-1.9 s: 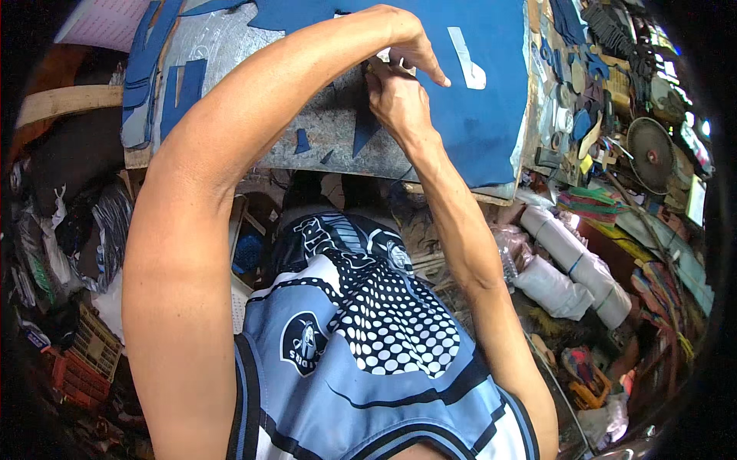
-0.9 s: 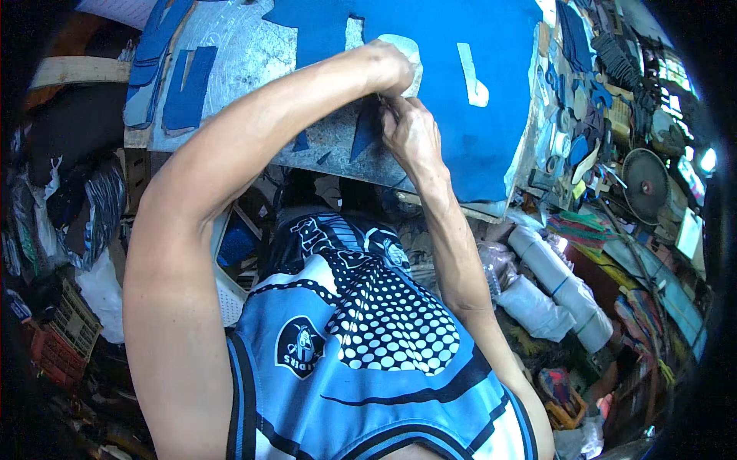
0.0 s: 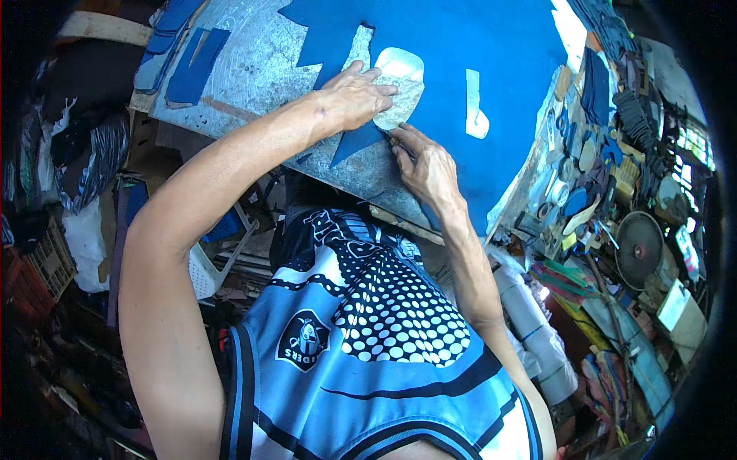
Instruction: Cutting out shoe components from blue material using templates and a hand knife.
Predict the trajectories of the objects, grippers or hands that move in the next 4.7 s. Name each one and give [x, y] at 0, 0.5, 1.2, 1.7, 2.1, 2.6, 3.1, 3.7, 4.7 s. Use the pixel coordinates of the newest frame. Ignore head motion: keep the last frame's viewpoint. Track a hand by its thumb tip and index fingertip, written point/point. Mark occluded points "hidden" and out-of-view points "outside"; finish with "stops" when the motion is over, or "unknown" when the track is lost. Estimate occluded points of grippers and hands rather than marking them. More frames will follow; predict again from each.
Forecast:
hand knife: [389, 137] [395, 137] [402, 131] [406, 123] [413, 109] [422, 90] [428, 77] [386, 70] [375, 68]
left hand: [360, 116]/[381, 105] [376, 119]/[379, 108] [376, 119]/[386, 100] [375, 119]/[388, 101] [377, 123]/[388, 105] [374, 117]/[389, 107] [371, 122]/[388, 109] [383, 135]/[393, 110] [386, 130]/[396, 111]
right hand: [402, 149]/[397, 133] [411, 143]/[399, 130] [423, 134]/[407, 125] [424, 119]/[405, 115] [429, 106]/[412, 104] [434, 86]/[417, 86] [439, 71]/[420, 77] [396, 69]/[380, 62] [397, 57]/[379, 58]

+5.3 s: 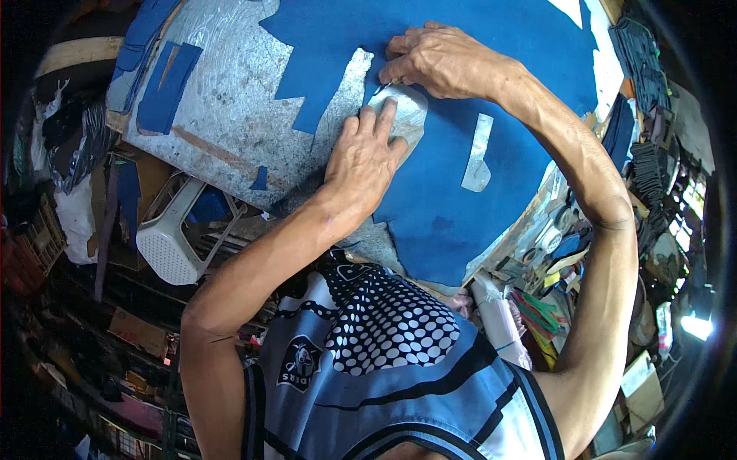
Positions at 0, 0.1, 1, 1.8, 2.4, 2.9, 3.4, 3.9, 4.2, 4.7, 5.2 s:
hand knife: [386, 85] [388, 82] [417, 83] [425, 98] [435, 112] [433, 117] [427, 122] [421, 140] [427, 144] [430, 145] [443, 169]
left hand: [377, 159]/[393, 142] [376, 157]/[392, 141] [374, 155]/[397, 135] [368, 151]/[402, 126] [365, 148]/[402, 125] [363, 143]/[397, 123] [365, 141]/[398, 119] [369, 141]/[401, 118] [368, 139]/[401, 117] [359, 156]/[380, 123] [395, 106]/[377, 76]
right hand: [408, 76]/[389, 75] [410, 75]/[391, 73] [425, 86]/[408, 74] [436, 105]/[424, 88] [445, 118]/[437, 101] [441, 126]/[436, 108] [433, 131]/[433, 113] [426, 149]/[429, 131] [435, 156]/[433, 138] [440, 153]/[438, 136] [459, 144]/[450, 136]

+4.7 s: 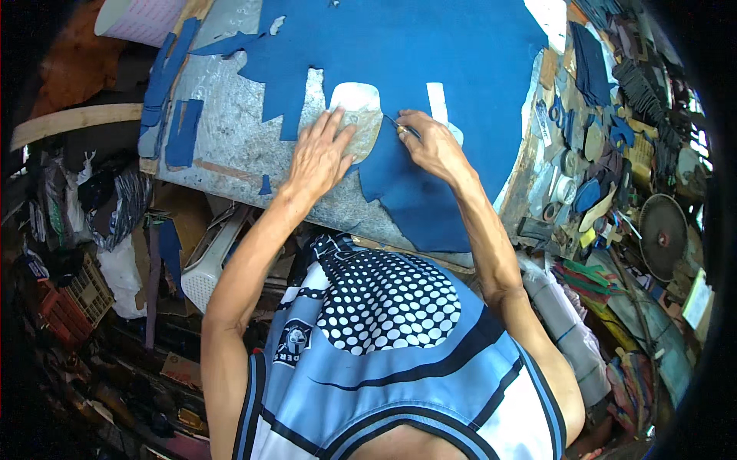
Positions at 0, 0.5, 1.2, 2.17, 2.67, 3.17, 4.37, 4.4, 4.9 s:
hand knife: [400, 129] [429, 152] [422, 147] [553, 198] [566, 214] [611, 235] [471, 214] [474, 214] [492, 232]
oval metal template: [356, 121] [365, 116] [348, 104] [542, 168] [595, 188] stops
large blue material sheet: [409, 80] [409, 80] [409, 80] [409, 80] [409, 80] [418, 104] [405, 99] [405, 100] [386, 70]
left hand: [345, 158]/[352, 125] [363, 109]/[342, 91] [332, 106]/[335, 99] [433, 163]/[438, 141] [413, 176]/[425, 154] [420, 192]/[426, 161] [393, 253]/[409, 225] [387, 239]/[402, 211] [248, 50]/[242, 35]
right hand: [409, 132]/[405, 120] [431, 123]/[425, 122] [431, 123]/[429, 117] [545, 184]/[549, 178] [580, 200]/[581, 198] [607, 220]/[599, 223] [465, 204]/[473, 199] [467, 206]/[476, 201] [483, 222]/[495, 220]

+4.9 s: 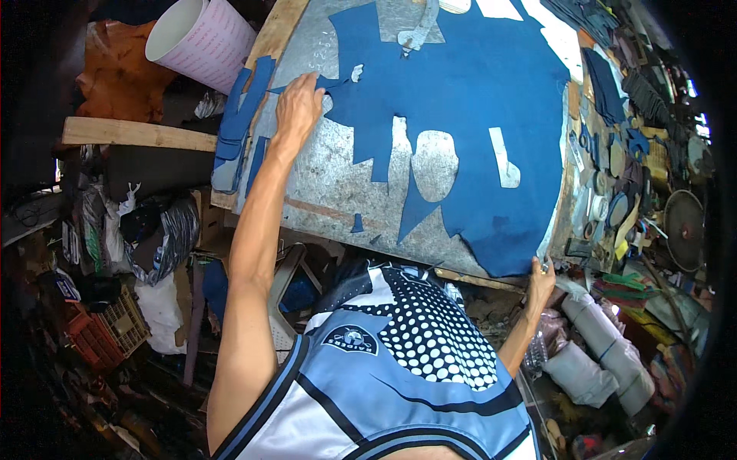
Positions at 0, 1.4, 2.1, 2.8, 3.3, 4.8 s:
hand knife: [544, 266] [540, 250] [439, 102] [467, 116] [469, 187] [482, 230]
long curved metal template: [424, 23] [424, 23] [446, 58] [448, 59] [469, 121] [467, 160]
large blue material sheet: [466, 121] [480, 140] [438, 131] [438, 131] [438, 131] [442, 150]
stack of curved blue strips: [238, 113] [238, 113] [238, 113] [257, 95] [250, 109] [249, 121]
left hand: [323, 91]/[316, 75] [433, 174]/[425, 139] [426, 183]/[414, 146] [270, 126]/[252, 112] [246, 112]/[237, 114] [351, 182]/[345, 161]
right hand: [536, 257]/[545, 254] [536, 241]/[546, 232] [431, 83]/[462, 76] [440, 81]/[462, 77] [464, 153]/[466, 155] [473, 194]/[475, 192]

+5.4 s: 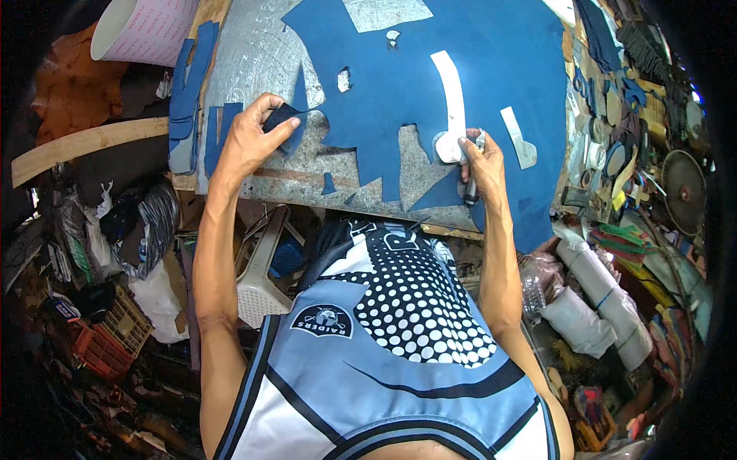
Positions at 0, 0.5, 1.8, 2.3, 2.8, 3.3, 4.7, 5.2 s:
hand knife: [473, 178] [511, 151] [452, 193] [428, 157] [409, 156] [411, 161] stops
short P-shaped metal template: [518, 139] [515, 131] [389, 167] [386, 129] [369, 136] [371, 146] [366, 143] [365, 140]
left hand: [295, 122]/[285, 110] [339, 91]/[340, 55] [378, 149]/[379, 138] [353, 159]/[335, 133] [378, 162]/[344, 121] [378, 166]/[344, 123] [377, 162]/[349, 130] [378, 161]/[349, 131]
right hand: [462, 138]/[461, 136] [496, 143]/[505, 132] [430, 185]/[431, 174] [413, 155]/[412, 132] [398, 157]/[396, 119] [403, 163]/[392, 130] stops

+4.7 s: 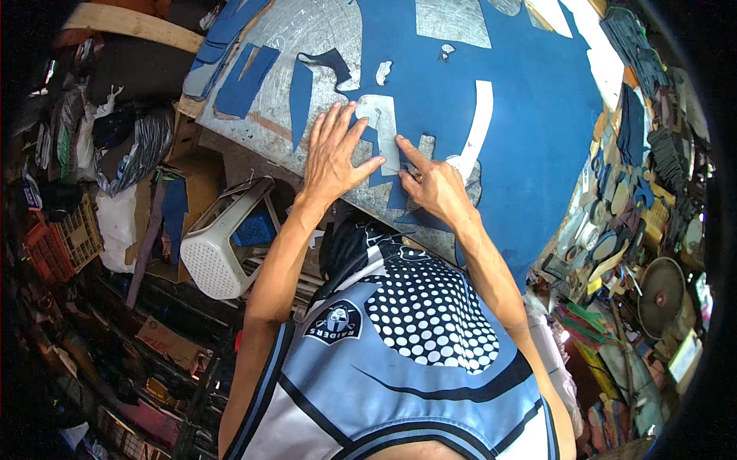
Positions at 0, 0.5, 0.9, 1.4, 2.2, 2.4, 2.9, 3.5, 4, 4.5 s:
hand knife: [413, 174] [413, 174] [412, 174] [414, 172] [377, 172] [376, 120] [376, 124] [380, 126] [377, 134] [382, 136]
short P-shaped metal template: [382, 129] [383, 128] [382, 128] [382, 128] [388, 137] [395, 113] [390, 113] [394, 115] stops
left hand: [380, 162]/[365, 120] [381, 161]/[365, 121] [379, 160]/[365, 122] [383, 162]/[370, 125] [432, 124]/[385, 109] [447, 129]/[414, 104] [436, 156]/[418, 122] [439, 160]/[424, 120] [446, 93]/[396, 98] [440, 92]/[405, 77]
right hand: [406, 176]/[403, 138] [406, 175]/[403, 139] [406, 175]/[401, 138] [407, 173]/[403, 137] [377, 186]/[382, 161] [367, 135]/[374, 116] [369, 129]/[377, 109] [368, 136]/[377, 117] [371, 133]/[381, 117] [379, 142]/[384, 126]

